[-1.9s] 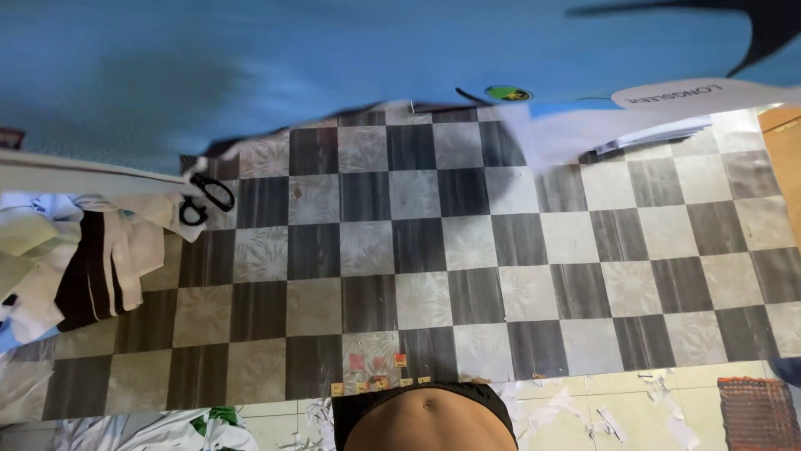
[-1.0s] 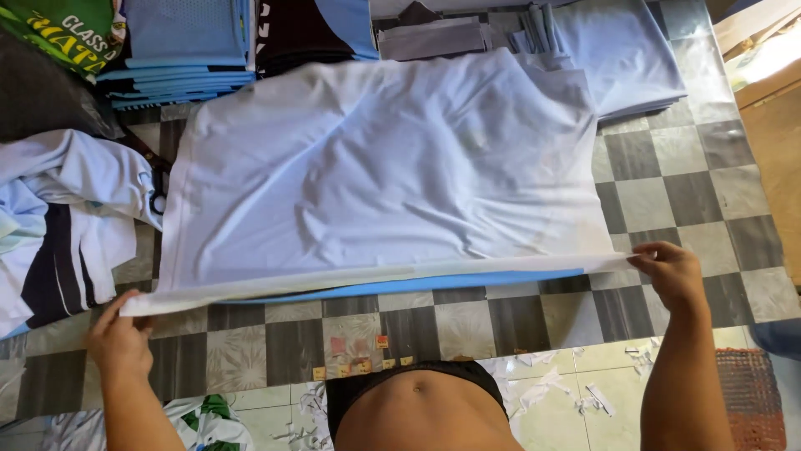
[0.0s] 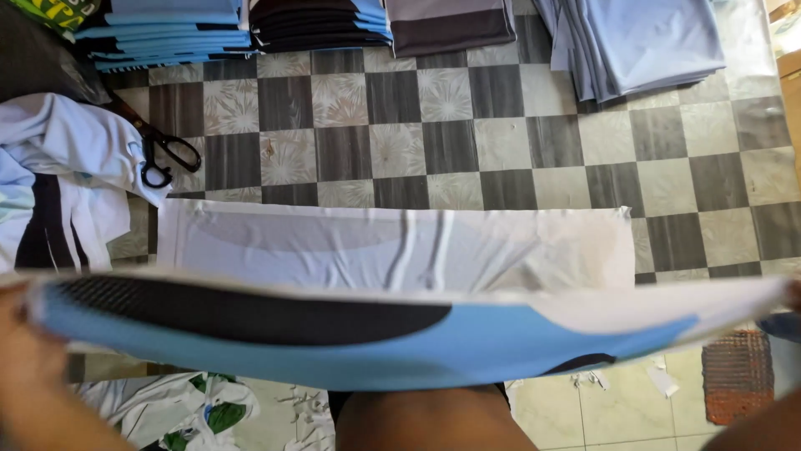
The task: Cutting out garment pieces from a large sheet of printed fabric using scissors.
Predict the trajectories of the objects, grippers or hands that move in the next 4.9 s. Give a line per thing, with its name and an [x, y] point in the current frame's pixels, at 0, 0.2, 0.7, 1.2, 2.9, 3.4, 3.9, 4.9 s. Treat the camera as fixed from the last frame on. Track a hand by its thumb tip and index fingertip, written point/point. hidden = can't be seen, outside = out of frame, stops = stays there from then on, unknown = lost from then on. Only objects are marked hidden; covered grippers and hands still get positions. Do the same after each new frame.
blue and white printed jersey fabric panel: [394, 313] [394, 305] [389, 293] [392, 295] hidden hidden [396, 249] [387, 233]
left hand: [47, 271]/[32, 271] [129, 240]/[122, 235] [144, 245]/[142, 239] [144, 238]/[143, 234] unknown
right hand: [757, 307]/[755, 307] [675, 257]/[676, 254] [640, 249]/[644, 248] [636, 245]/[642, 245] unknown

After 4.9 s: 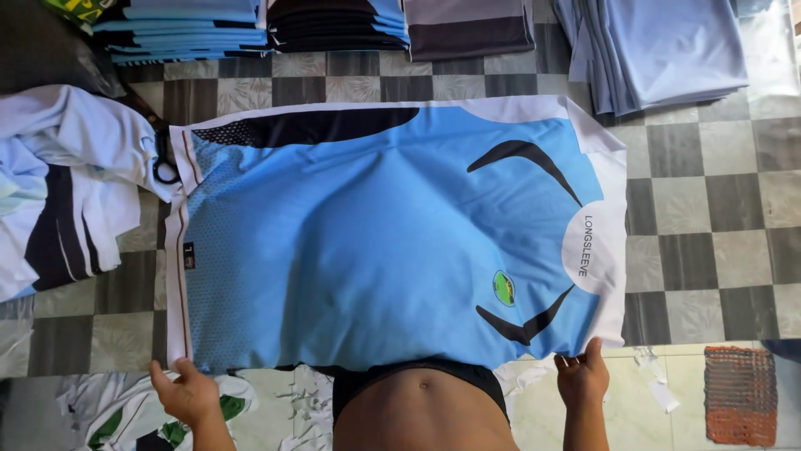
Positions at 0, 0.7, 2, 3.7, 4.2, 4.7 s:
blue and white printed jersey fabric panel: [394, 238] [396, 263] [380, 143] [431, 253] [443, 254] [426, 244]
left hand: [175, 359]/[150, 363] [159, 401]/[162, 378] [10, 244]/outside [144, 333]/[140, 319] [246, 382]/[247, 370] [178, 245]/[177, 244]
right hand: [597, 338]/[583, 338] [636, 412]/[618, 387] [727, 298]/[744, 264] [783, 426]/[791, 389] unknown

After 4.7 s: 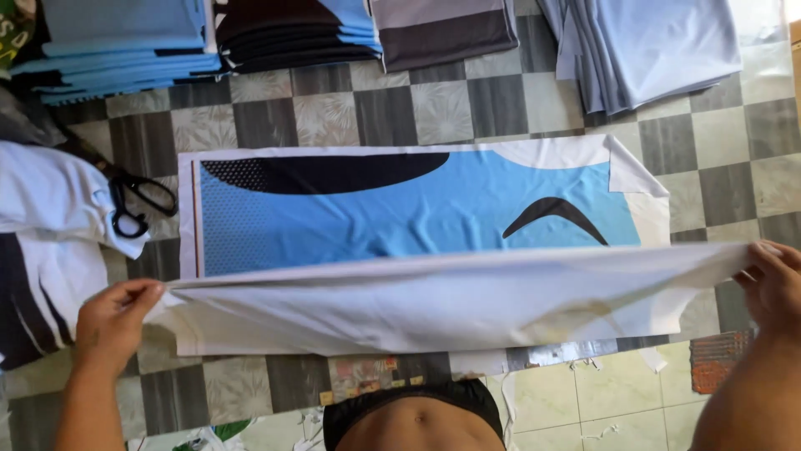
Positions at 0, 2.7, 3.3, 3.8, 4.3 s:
blue and white printed jersey fabric panel: [425, 257] [358, 241] [359, 238] [388, 247] [392, 252]
right hand: [747, 241]/[759, 239] [635, 293]/[642, 295] [630, 289]/[635, 293] [649, 245]/[654, 242] [645, 171]/[642, 160]

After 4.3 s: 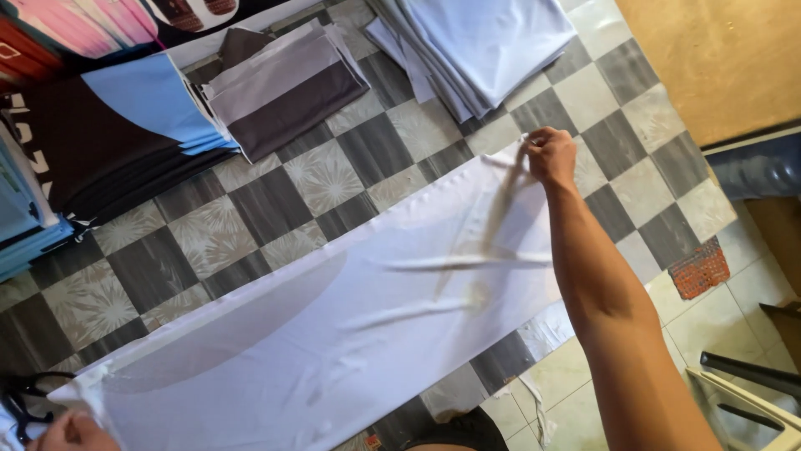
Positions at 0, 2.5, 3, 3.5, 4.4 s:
blue and white printed jersey fabric panel: [332, 319] [336, 282] [395, 299] [385, 301] [385, 301]
large black scissors: [25, 395] [25, 395] [25, 395] [25, 395] outside
right hand: [530, 147]/[525, 137] [559, 264]/[568, 250] [542, 254]/[555, 238] [196, 367]/[193, 343] outside

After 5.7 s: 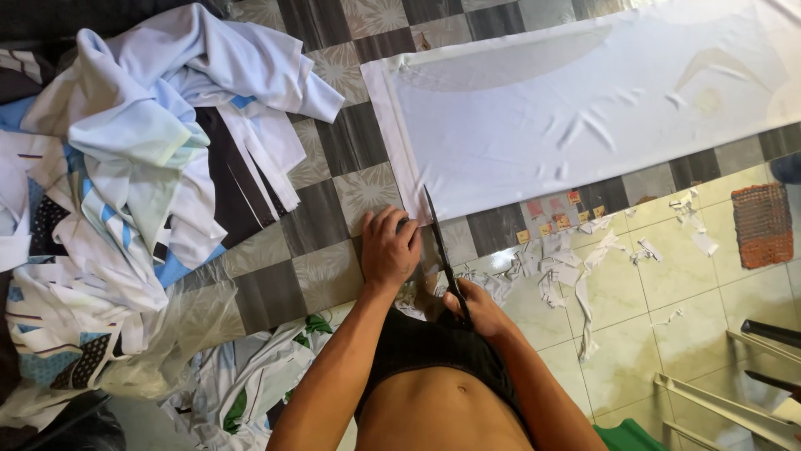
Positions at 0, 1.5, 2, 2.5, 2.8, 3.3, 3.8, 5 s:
blue and white printed jersey fabric panel: [588, 113] [583, 114] [581, 116] [578, 115] [580, 111] [581, 108] [586, 105] [525, 119]
large black scissors: [446, 261] [437, 217] [430, 188] [419, 158] [415, 144] [410, 122] [405, 101] [702, 225]
white fabric offcut strip: hidden hidden hidden hidden [389, 131] [394, 132] [395, 142] [407, 251]
left hand: [417, 227]/[415, 224] [422, 229]/[416, 226] [417, 229]/[415, 225] [416, 226]/[415, 225] [416, 227]/[417, 224] [415, 227]/[415, 225] [414, 225]/[415, 226] [440, 184]/[408, 148]
right hand: [438, 293]/[446, 300] [422, 237]/[441, 258] [418, 212]/[436, 234] [405, 175]/[426, 201] [403, 159]/[423, 187] [396, 142]/[420, 166] [392, 111]/[413, 138] [698, 241]/[664, 254]

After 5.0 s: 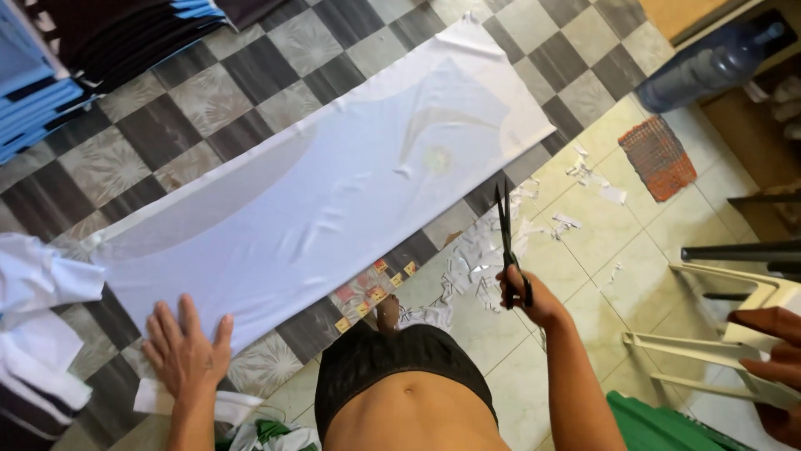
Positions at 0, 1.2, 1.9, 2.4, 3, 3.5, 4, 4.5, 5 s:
large black scissors: [508, 248] [529, 187] [527, 195] [522, 199] [517, 188] [516, 178] [511, 181] [507, 186] [501, 173]
left hand: [228, 318]/[182, 296] [223, 304]/[179, 310] [223, 308]/[176, 305] [222, 310]/[171, 311] stops
right hand: [509, 266]/[497, 280] [536, 212]/[545, 223] [530, 219]/[545, 232] [521, 223]/[537, 235] [515, 205]/[522, 224] [508, 200]/[525, 214] [503, 197]/[516, 215] [498, 201]/[506, 219] [492, 180]/[494, 209]

